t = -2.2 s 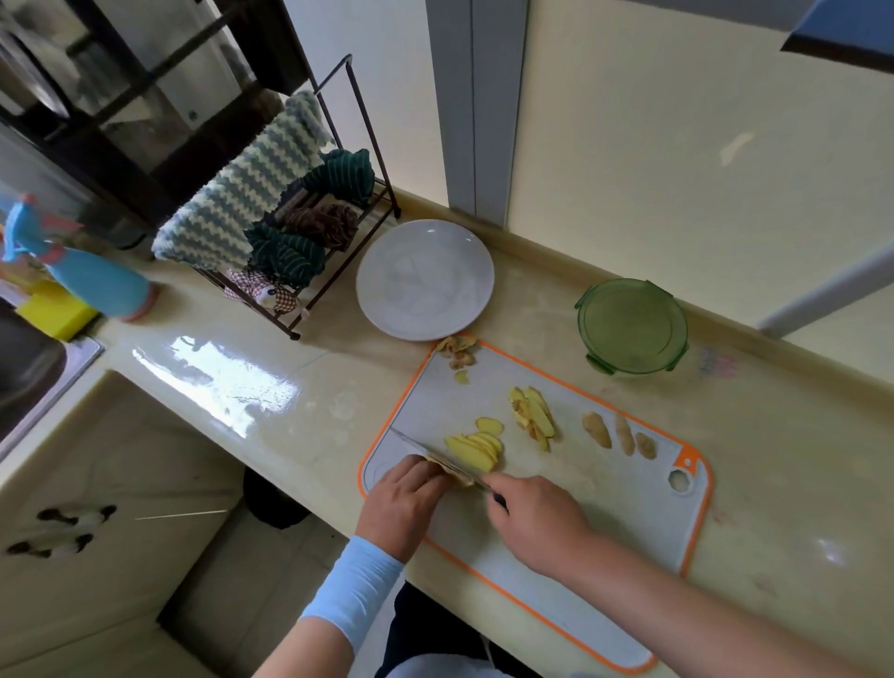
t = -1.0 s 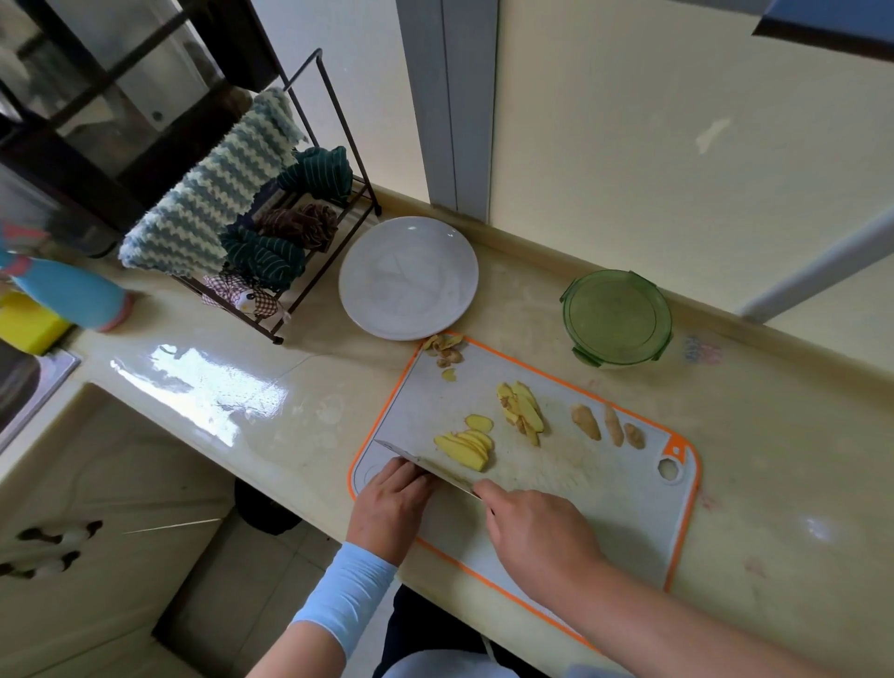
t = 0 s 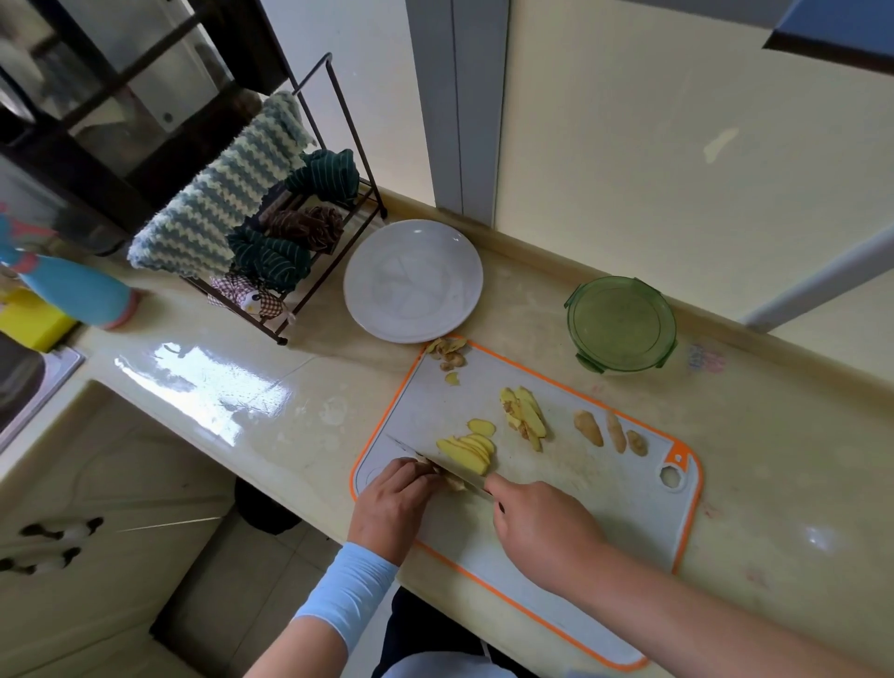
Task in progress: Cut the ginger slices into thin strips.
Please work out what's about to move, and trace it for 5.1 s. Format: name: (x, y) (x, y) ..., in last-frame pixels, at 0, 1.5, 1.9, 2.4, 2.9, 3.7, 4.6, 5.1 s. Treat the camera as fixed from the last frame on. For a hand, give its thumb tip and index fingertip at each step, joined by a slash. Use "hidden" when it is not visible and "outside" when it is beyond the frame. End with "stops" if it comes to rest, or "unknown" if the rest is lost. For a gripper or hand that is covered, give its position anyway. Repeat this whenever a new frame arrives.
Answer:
right hand: (501, 497)/(507, 506) (496, 498)/(505, 509) (496, 500)/(506, 512) (487, 495)/(495, 505) (494, 498)/(505, 509) (485, 507)/(480, 497) (506, 504)/(504, 510) (488, 492)/(491, 502)

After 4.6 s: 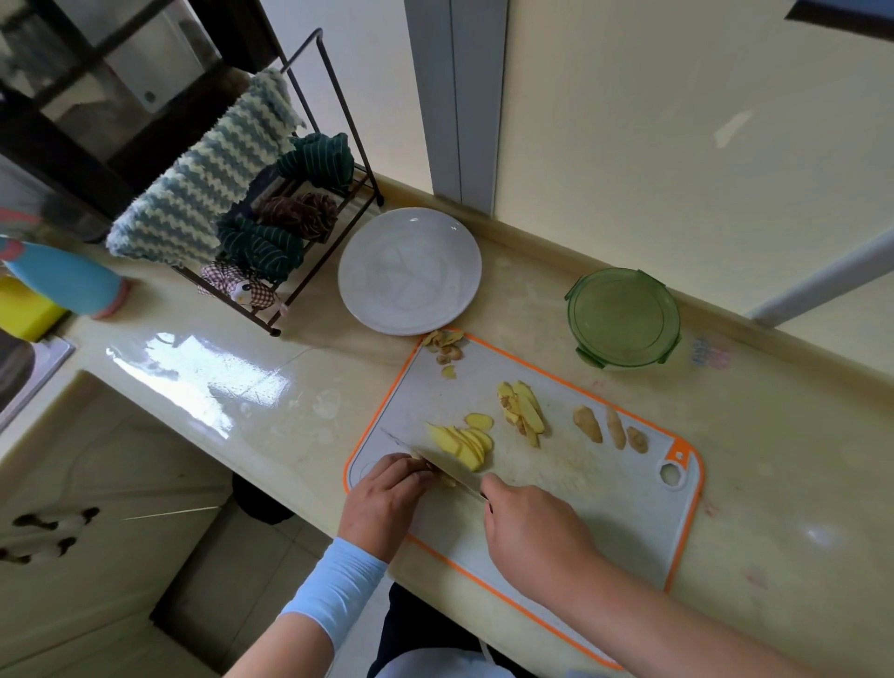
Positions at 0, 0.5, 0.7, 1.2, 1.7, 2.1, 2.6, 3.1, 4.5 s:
kitchen knife with black handle: (446, 470) (439, 464) (443, 467) (447, 471) (446, 469) (445, 470) (453, 473) (440, 438) (436, 466)
right hand: (502, 502)/(499, 508) (484, 489)/(486, 500) (487, 496)/(493, 508) (493, 503)/(500, 513) (489, 502)/(496, 512) (488, 502)/(498, 514) (494, 504)/(507, 519) (479, 464)/(491, 480) (488, 499)/(487, 502)

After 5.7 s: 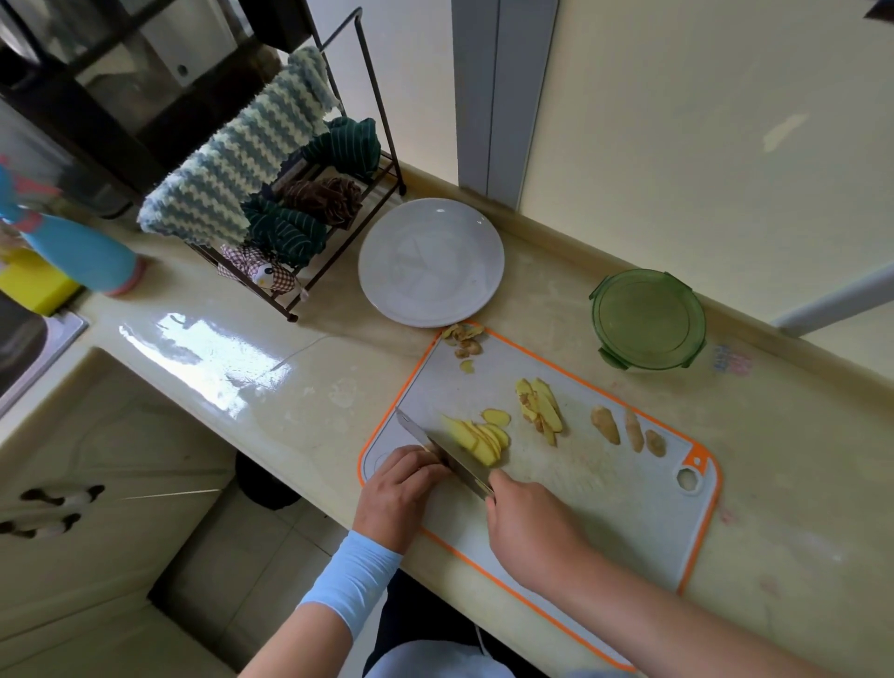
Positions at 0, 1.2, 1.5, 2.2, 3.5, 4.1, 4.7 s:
kitchen knife with black handle: (450, 460) (462, 464) (462, 424) (474, 475) (489, 395) (509, 397) (506, 411)
pile of broad yellow ginger slices: (479, 439) (479, 439) (479, 439) (467, 440) (465, 443) (472, 438) (496, 432)
left hand: (430, 461)/(444, 465) (434, 466)/(449, 466) (438, 473)/(445, 472) (475, 446)/(465, 429) (430, 433)/(437, 421) (460, 435)/(477, 401) (474, 414)/(486, 391)
right hand: (493, 496)/(497, 503) (496, 498)/(510, 512) (503, 457)/(519, 477) (484, 490)/(497, 457) (509, 437)/(521, 438) (526, 439)/(537, 440) (527, 450)/(536, 452)

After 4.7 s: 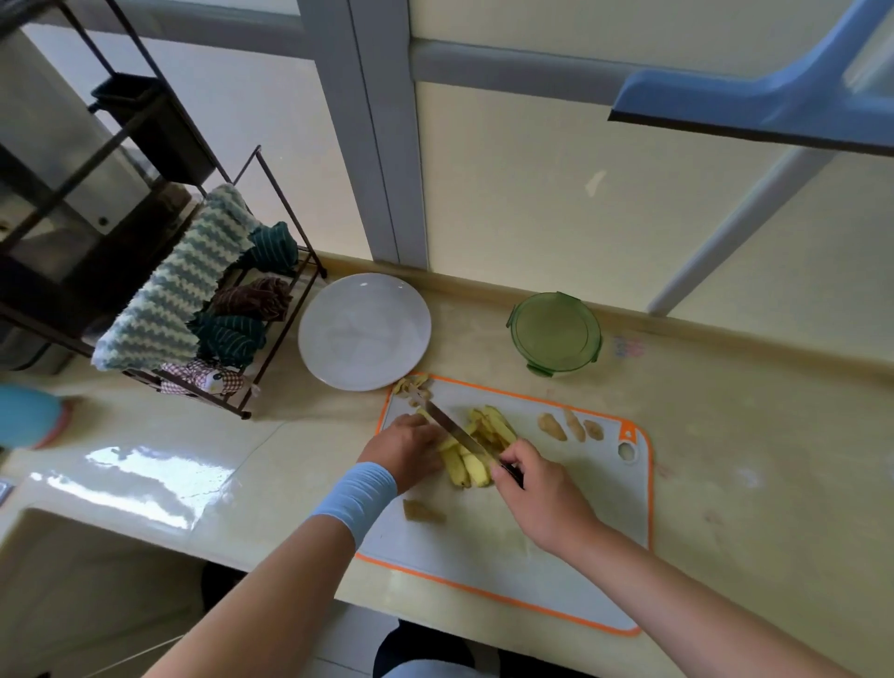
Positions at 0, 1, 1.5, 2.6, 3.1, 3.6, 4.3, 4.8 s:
kitchen knife with black handle: (467, 439) (433, 504) (421, 514) (427, 510) (429, 508) (422, 501) (430, 502) (434, 507)
left hand: (441, 452)/(445, 429) (407, 520)/(422, 513) (405, 521)/(418, 512) (405, 517)/(417, 511) stops
right hand: (493, 466)/(501, 466) (469, 521)/(470, 518) (463, 528)/(444, 511) (484, 527)/(467, 515) (488, 521)/(476, 519) (478, 514)/(479, 520) (481, 514)/(488, 523) (483, 524)/(486, 529)

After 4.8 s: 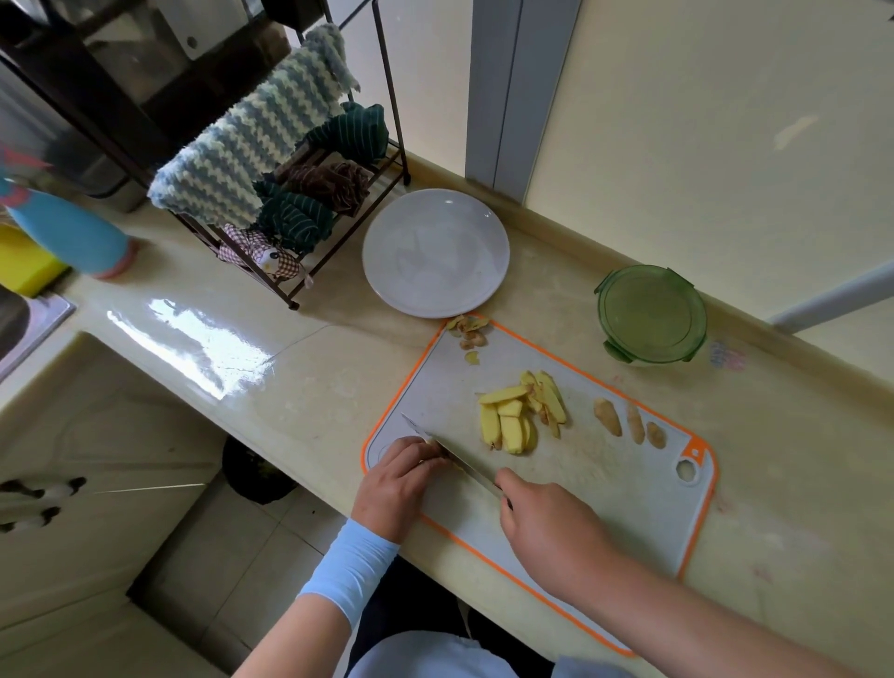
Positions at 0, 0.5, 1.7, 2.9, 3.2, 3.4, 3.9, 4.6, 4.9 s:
right hand: (507, 494)/(508, 500) (504, 493)/(506, 496) (502, 524)/(508, 517) (506, 494)/(499, 494) (497, 488)/(492, 487) (510, 498)/(503, 501) (508, 505)/(513, 515) (505, 494)/(512, 502) (499, 491)/(510, 499)

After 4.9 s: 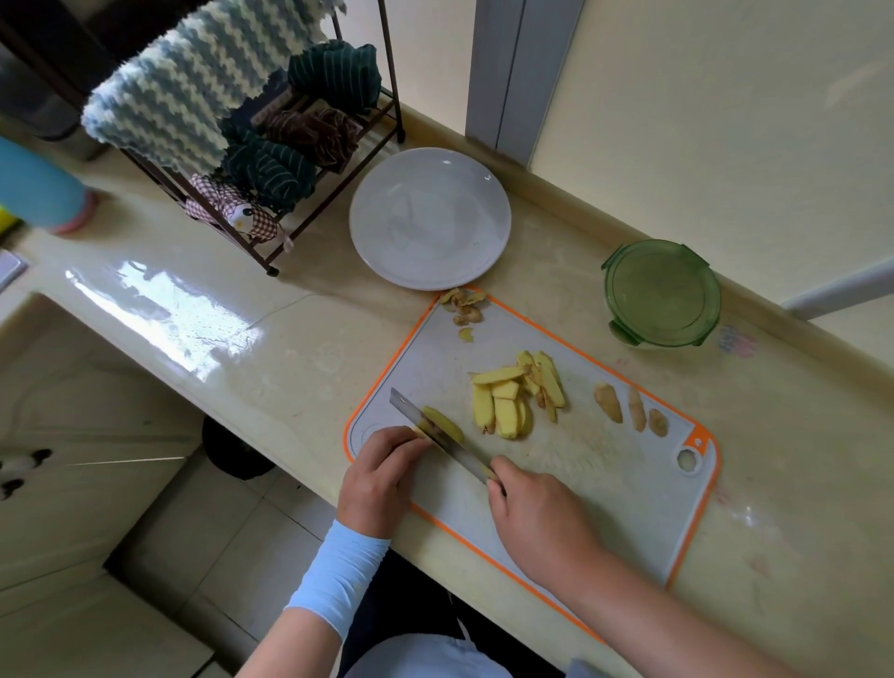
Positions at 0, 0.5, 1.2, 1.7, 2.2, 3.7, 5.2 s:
kitchen knife with black handle: (447, 440) (467, 451) (450, 457) (458, 452) (448, 439) (434, 444) (432, 440)
right hand: (490, 478)/(502, 487) (513, 485)/(516, 492) (504, 520)/(514, 519) (505, 506)/(517, 512) (492, 473)/(504, 485) (496, 524)/(498, 504) (501, 510)/(497, 501)

